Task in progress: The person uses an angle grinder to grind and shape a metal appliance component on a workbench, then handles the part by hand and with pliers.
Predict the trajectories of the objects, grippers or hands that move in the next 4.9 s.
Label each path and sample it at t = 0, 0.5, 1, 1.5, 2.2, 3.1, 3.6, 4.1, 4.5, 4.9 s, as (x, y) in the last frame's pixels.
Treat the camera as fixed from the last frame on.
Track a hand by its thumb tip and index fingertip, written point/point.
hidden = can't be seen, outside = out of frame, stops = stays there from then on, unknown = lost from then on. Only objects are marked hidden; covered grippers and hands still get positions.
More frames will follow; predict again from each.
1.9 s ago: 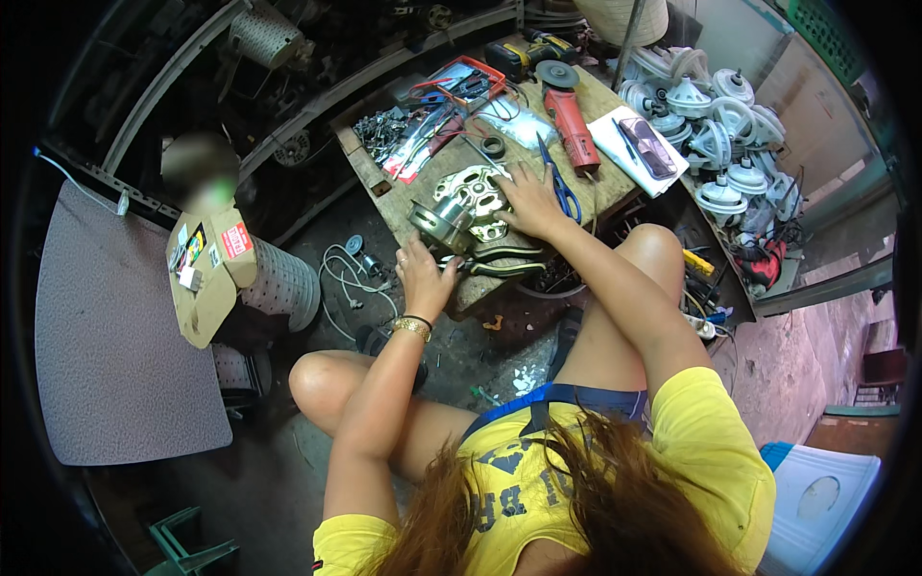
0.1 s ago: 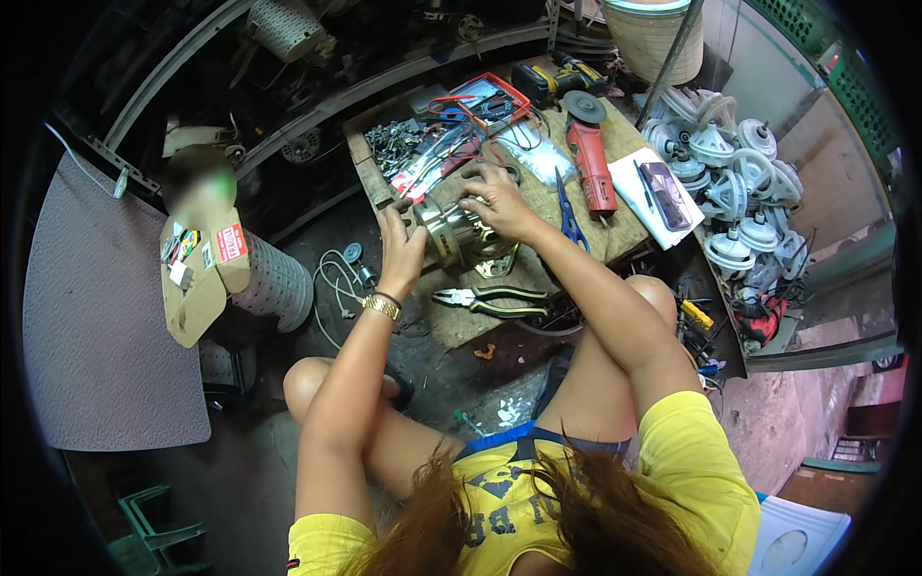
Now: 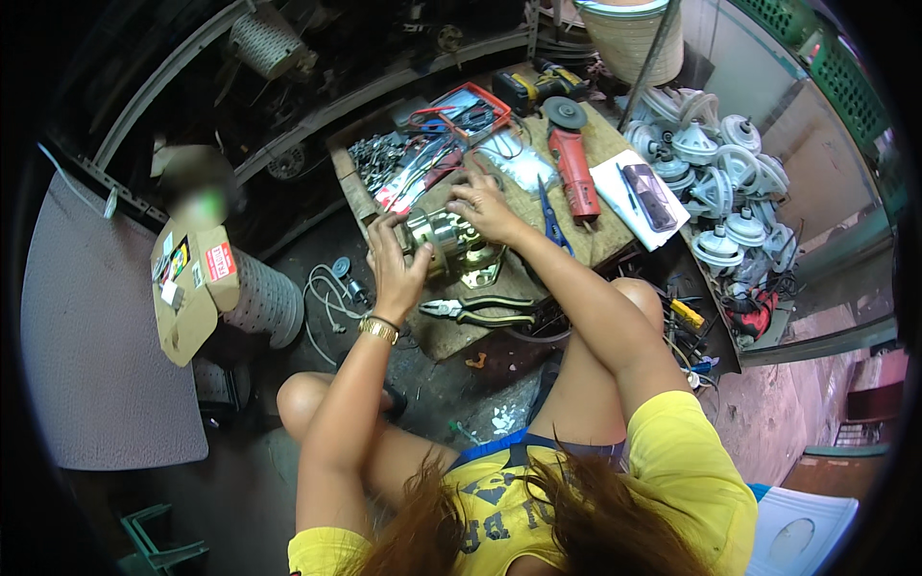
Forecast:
red angle grinder: (571, 161) (568, 150) (565, 155) (502, 156) (491, 179) (495, 207) (470, 219) stops
brass-colored metal motor assembly: (451, 245) (453, 238) (446, 236) (419, 255) (419, 255) (439, 249) (433, 242) stops
left hand: (427, 246)/(401, 219) (426, 241)/(405, 220) (420, 235)/(397, 216) (435, 232)/(409, 213) (503, 275)/(457, 248) (384, 206)/(382, 202) (400, 208)/(390, 208) stops
right hand: (447, 210)/(446, 197) (558, 165)/(588, 148) (551, 159)/(577, 152) (526, 153)/(492, 154) (476, 167)/(483, 162) (476, 197)/(481, 188) (453, 221)/(457, 204) stops

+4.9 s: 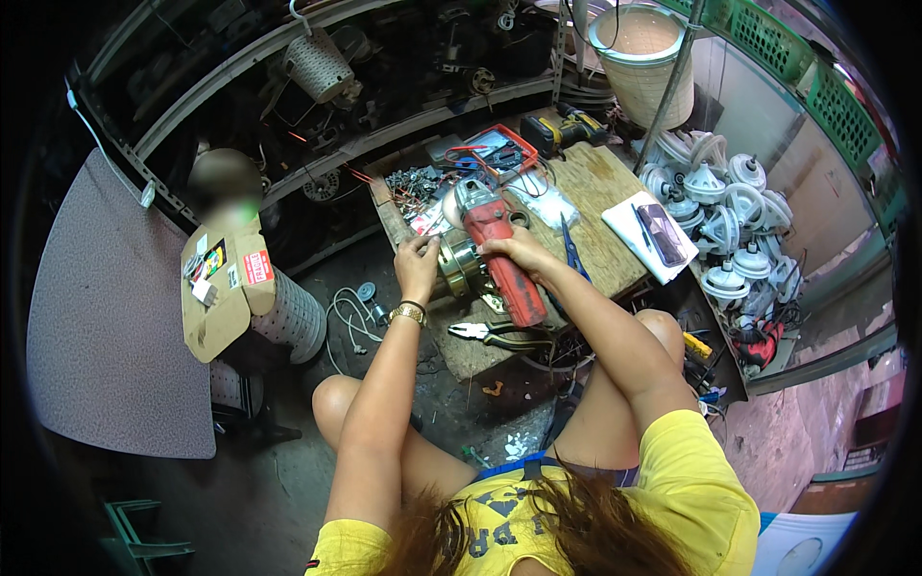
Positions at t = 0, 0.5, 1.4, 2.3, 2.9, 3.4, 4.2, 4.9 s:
red angle grinder: (498, 249) (503, 247) (499, 249) (502, 248) (513, 221) (509, 221) (498, 214) (493, 217)
left hand: (436, 238)/(427, 238) (434, 240)/(425, 240) (433, 240)/(426, 239) (437, 241)/(421, 235) (525, 315)/(496, 268) (529, 302)/(512, 269) (529, 291)/(510, 263) (523, 292)/(504, 260)
right hand: (480, 249)/(485, 238) (487, 246)/(491, 233) (483, 251)/(484, 235) (485, 246)/(487, 228) (498, 215)/(500, 205) (495, 214)/(495, 208) (486, 216)/(488, 200) (479, 215)/(479, 204)

